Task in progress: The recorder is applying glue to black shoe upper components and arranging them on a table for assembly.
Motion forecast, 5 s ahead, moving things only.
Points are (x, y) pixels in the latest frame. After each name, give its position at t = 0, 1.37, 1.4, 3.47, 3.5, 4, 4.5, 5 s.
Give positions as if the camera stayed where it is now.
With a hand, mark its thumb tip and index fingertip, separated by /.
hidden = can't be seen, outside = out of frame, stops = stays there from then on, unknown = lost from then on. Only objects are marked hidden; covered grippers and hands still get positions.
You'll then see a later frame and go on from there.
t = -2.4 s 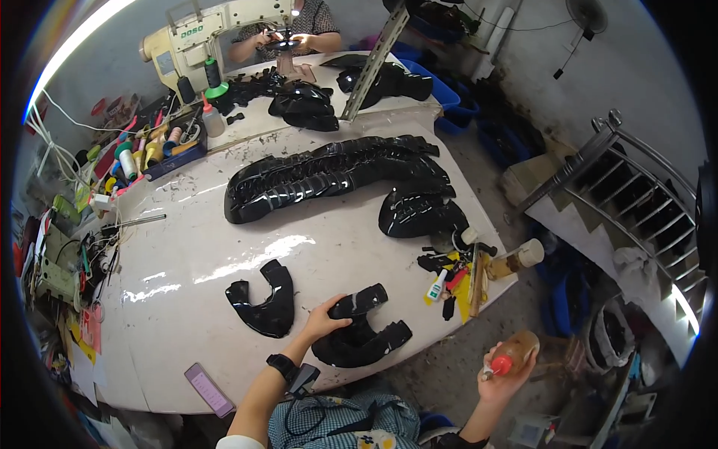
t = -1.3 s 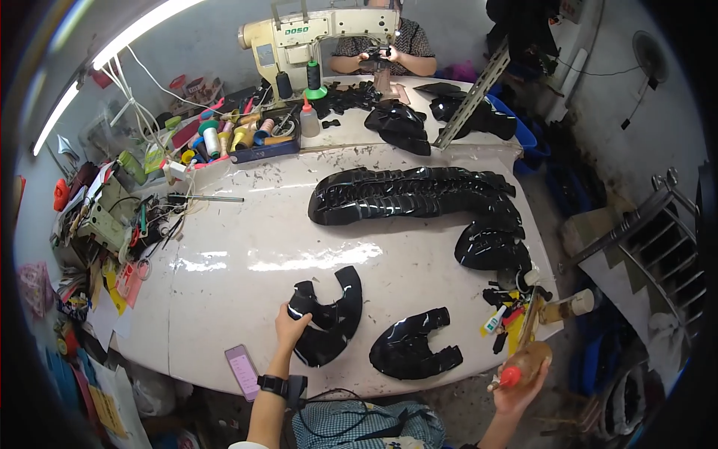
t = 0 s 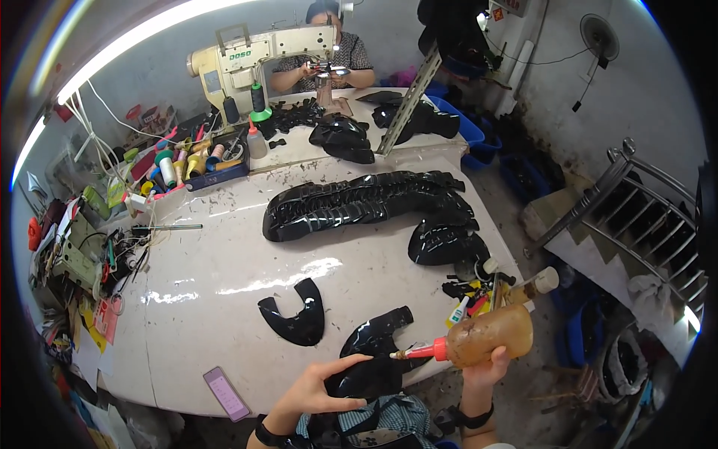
amber glue bottle with red nozzle: (482, 338) (501, 344) (499, 347) (508, 347) (512, 345) (531, 362) (525, 357) (509, 346)
glossy black U-shaped shoe upper: (357, 390) (330, 413) (331, 413) (353, 384) (350, 382) (387, 344) (362, 345) (362, 345)
left hand: (362, 403)/(368, 364) (342, 375)/(341, 337) (340, 373)/(338, 334) (342, 360)/(337, 325) (345, 357)/(340, 325) (370, 346)/(366, 323) (291, 318)/(270, 322) (281, 315)/(270, 313)
right hand: (502, 351)/(499, 316) (527, 352)/(507, 323) (527, 353)/(505, 324) (524, 357)/(518, 336) (533, 353)/(526, 333) (553, 363)/(542, 348) (546, 357)/(535, 344) (534, 344)/(518, 329)

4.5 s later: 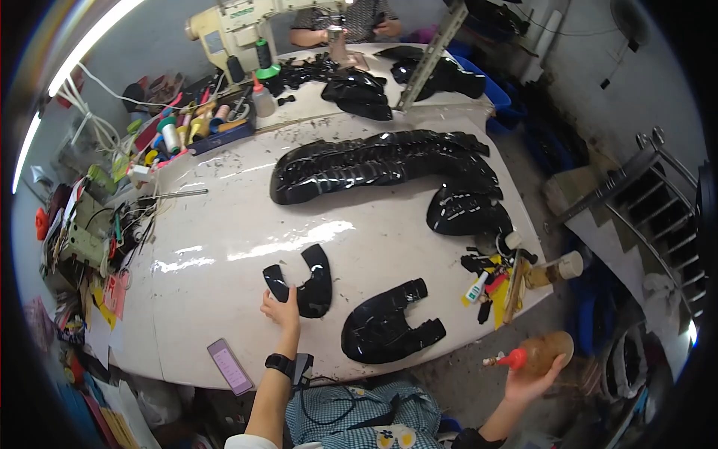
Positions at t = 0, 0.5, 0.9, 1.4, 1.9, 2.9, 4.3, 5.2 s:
amber glue bottle with red nozzle: (541, 352) (526, 341) (514, 325) (485, 325) (473, 321) (486, 343) (475, 351) (490, 371)
glossy black U-shaped shoe upper: (309, 299) (300, 301) (300, 399) (319, 394) (320, 396) hidden (298, 417) (302, 416)
left hand: (295, 288)/(273, 292) (284, 284)/(273, 282) (300, 338)/(307, 316) (332, 398)/(339, 356) (336, 402)/(345, 361) unknown
right hand: (562, 357)/(552, 338) (554, 342)/(538, 321) (546, 326)/(525, 298) (514, 341)/(499, 294) (493, 343)/(491, 290) (497, 370)/(502, 311) (491, 372)/(486, 316) (507, 393)/(506, 331)

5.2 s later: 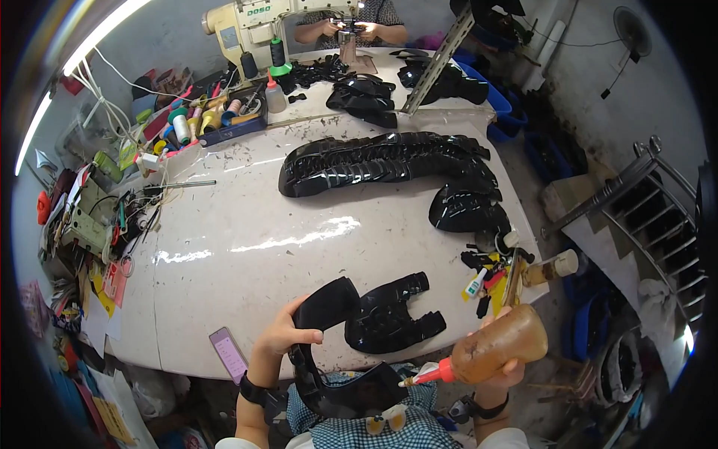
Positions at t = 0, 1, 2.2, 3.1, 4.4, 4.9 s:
amber glue bottle with red nozzle: (494, 346) (488, 304) (482, 302) stops
glossy black U-shaped shoe upper: (317, 387) (344, 355) (375, 328) (380, 327) (424, 218) (420, 219)
stack of black U-shaped shoe uppers: (390, 317) (390, 317) (390, 317) (398, 315) (437, 214) (433, 214)
left hand: (322, 339)/(324, 302) (346, 328)/(348, 308) (357, 316)/(346, 302) (361, 315)/(348, 301) (303, 312)/(303, 310) (304, 324)/(305, 321)
right hand: (511, 366)/(507, 310) (507, 296)/(487, 292) (381, 368)/(378, 355) (384, 347)/(389, 337) (427, 239)/(435, 235) (427, 246)/(433, 243)

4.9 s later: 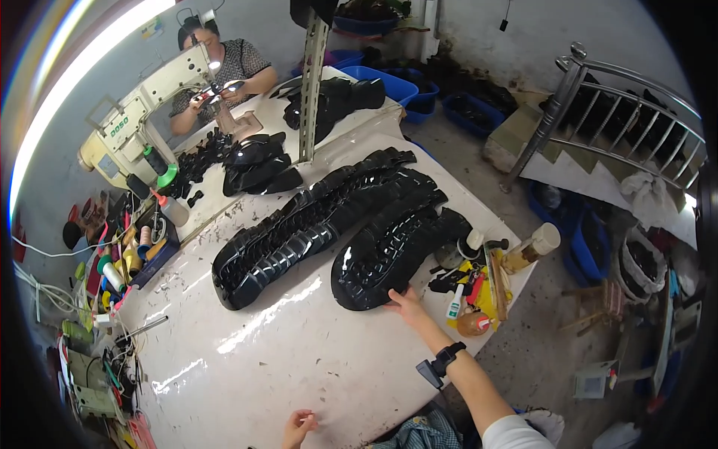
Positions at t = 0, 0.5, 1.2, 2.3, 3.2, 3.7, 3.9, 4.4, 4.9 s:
right hand: (390, 294)/(396, 283) (471, 424)/(468, 424) (500, 407)/(501, 410) (560, 437)/(558, 435) outside (472, 441)/(462, 445) (454, 439)/(458, 442) (463, 430)/(466, 425) (364, 331)/(365, 326)

